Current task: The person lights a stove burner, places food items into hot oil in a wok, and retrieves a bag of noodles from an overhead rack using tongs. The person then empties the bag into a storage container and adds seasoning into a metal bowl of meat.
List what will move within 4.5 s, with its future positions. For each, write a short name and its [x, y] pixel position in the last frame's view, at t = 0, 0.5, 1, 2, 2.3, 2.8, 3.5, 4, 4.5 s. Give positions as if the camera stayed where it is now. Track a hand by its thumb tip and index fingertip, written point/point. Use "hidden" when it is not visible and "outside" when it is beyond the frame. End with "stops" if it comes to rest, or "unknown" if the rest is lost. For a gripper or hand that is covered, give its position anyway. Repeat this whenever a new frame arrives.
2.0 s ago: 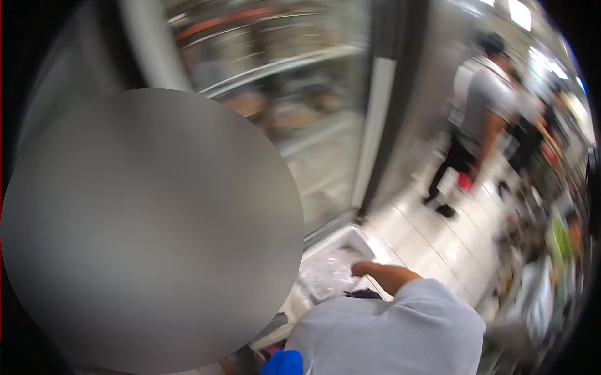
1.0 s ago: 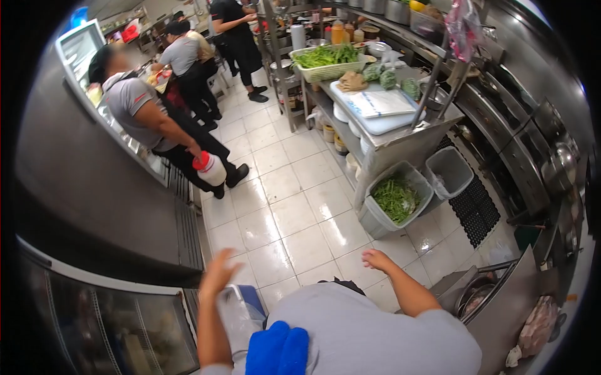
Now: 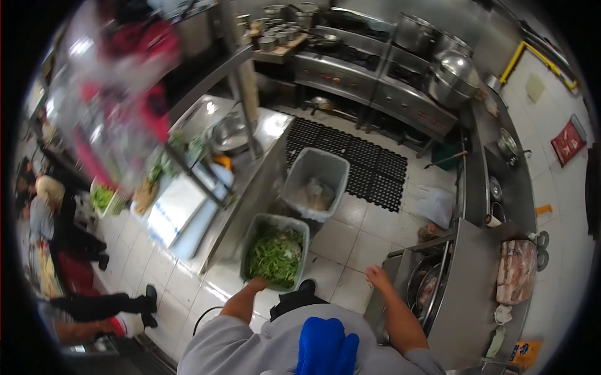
left hand: [268, 287]/[265, 284] [340, 204]/[338, 204] [324, 180]/[322, 179] [302, 113]/[301, 119] [296, 105]/[298, 111] [288, 98]/[289, 103] stops
right hand: [367, 274]/[367, 274] [407, 279]/[403, 280] [416, 119]/[413, 120] [338, 80]/[338, 82] [328, 79]/[327, 82] stops

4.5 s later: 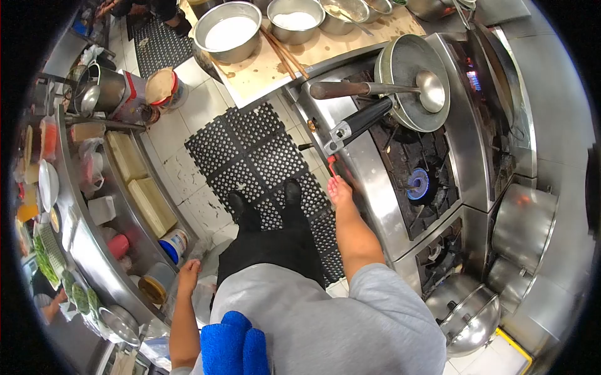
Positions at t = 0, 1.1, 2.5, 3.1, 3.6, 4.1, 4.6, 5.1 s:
bunch of spring rolls: hidden hidden [72, 229] [71, 184] [143, 213] [148, 212] [179, 253] [198, 312]
clear plastic wrapper bag: hidden hidden [71, 230] [70, 182] [122, 201] [125, 196] [157, 235] [171, 308]
left hand: [198, 263]/[199, 264] [204, 257]/[206, 257] [73, 237]/[66, 228] [64, 228]/[53, 216] [99, 249]/[101, 223] [111, 242]/[122, 213] [156, 283]/[162, 254] [184, 354]/[182, 338]
right hand: [337, 176]/[335, 177] [335, 179]/[332, 181] [270, 186]/[271, 189] [179, 190]/[183, 192] [119, 229]/[126, 225] [122, 230]/[127, 229] [111, 291]/[111, 290] [193, 351]/[187, 341]

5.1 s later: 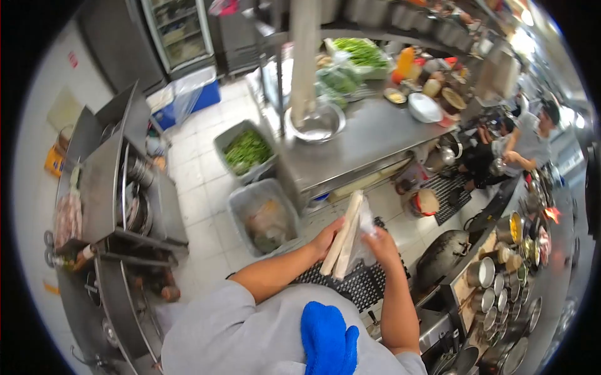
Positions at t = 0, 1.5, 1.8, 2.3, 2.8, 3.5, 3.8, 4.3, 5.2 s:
bunch of spring rolls: [343, 238] [264, 212] [350, 216] [422, 248] [478, 292] outside hidden outside outside
left hand: [340, 217]/[356, 225] [266, 205]/[272, 204] [363, 215]/[370, 214] [447, 253]/[451, 253] [496, 287]/[501, 285] [485, 314]/[484, 317] [461, 283]/[458, 282] [411, 274]/[406, 271] [393, 277]/[394, 276]
right hand: [362, 239]/[362, 235] [279, 237]/[275, 237] [373, 251]/[368, 248] [444, 285]/[438, 276] [486, 313]/[479, 303] outside unknown

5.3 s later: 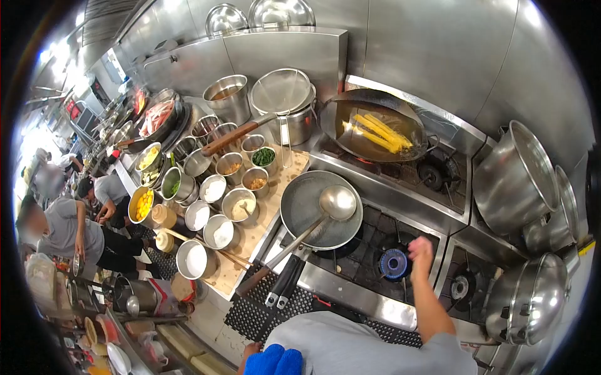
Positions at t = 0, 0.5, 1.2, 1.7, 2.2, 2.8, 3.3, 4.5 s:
left hand: [264, 350]/[262, 346] [251, 315]/[249, 315] outside outside outside outside outside outside
right hand: [419, 242]/[415, 241] [288, 306]/[283, 306] outside [220, 370]/[227, 371] [218, 362]/[225, 364] [235, 350]/[240, 351] [220, 359]/[224, 358] outside

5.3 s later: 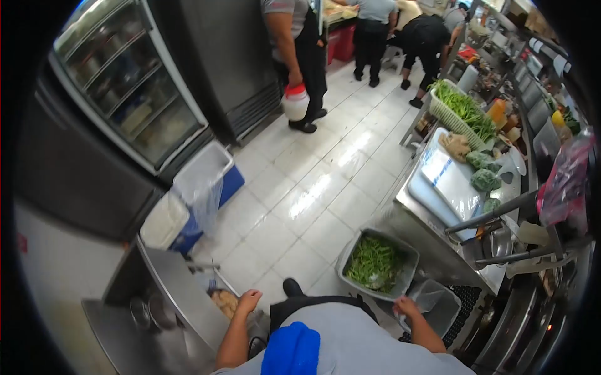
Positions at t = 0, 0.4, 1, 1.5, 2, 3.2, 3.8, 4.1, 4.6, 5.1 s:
left hand: [260, 293]/[259, 293] [256, 199]/[257, 201] [255, 180]/[256, 183] [315, 109]/[312, 113] [348, 74]/[345, 78] [396, 44]/[395, 47] [408, 46]/[406, 48] [410, 47]/[407, 49] [398, 46]/[395, 47] [394, 37]/[393, 39]
right hand: [395, 300]/[394, 303] [372, 296]/[369, 299] [359, 126]/[357, 130] [386, 140]/[385, 144] [395, 123]/[393, 126] [428, 77]/[427, 78] [425, 43]/[424, 43] [419, 39]/[418, 40] [417, 37]/[417, 39] [413, 37]/[414, 40]

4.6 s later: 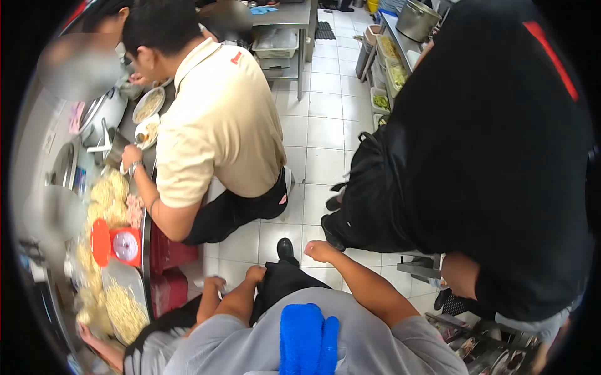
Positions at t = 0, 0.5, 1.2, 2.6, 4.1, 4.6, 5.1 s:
left hand: [265, 270]/[261, 271] [240, 252]/[241, 255] [239, 165]/[237, 170] [327, 28]/[326, 32] outside outside unknown
right hand: [305, 251]/[306, 252] [286, 215]/[291, 214] [353, 143]/[356, 149] [367, 57]/[370, 60] outside/[360, 1] [355, 1]/[356, 3] unknown

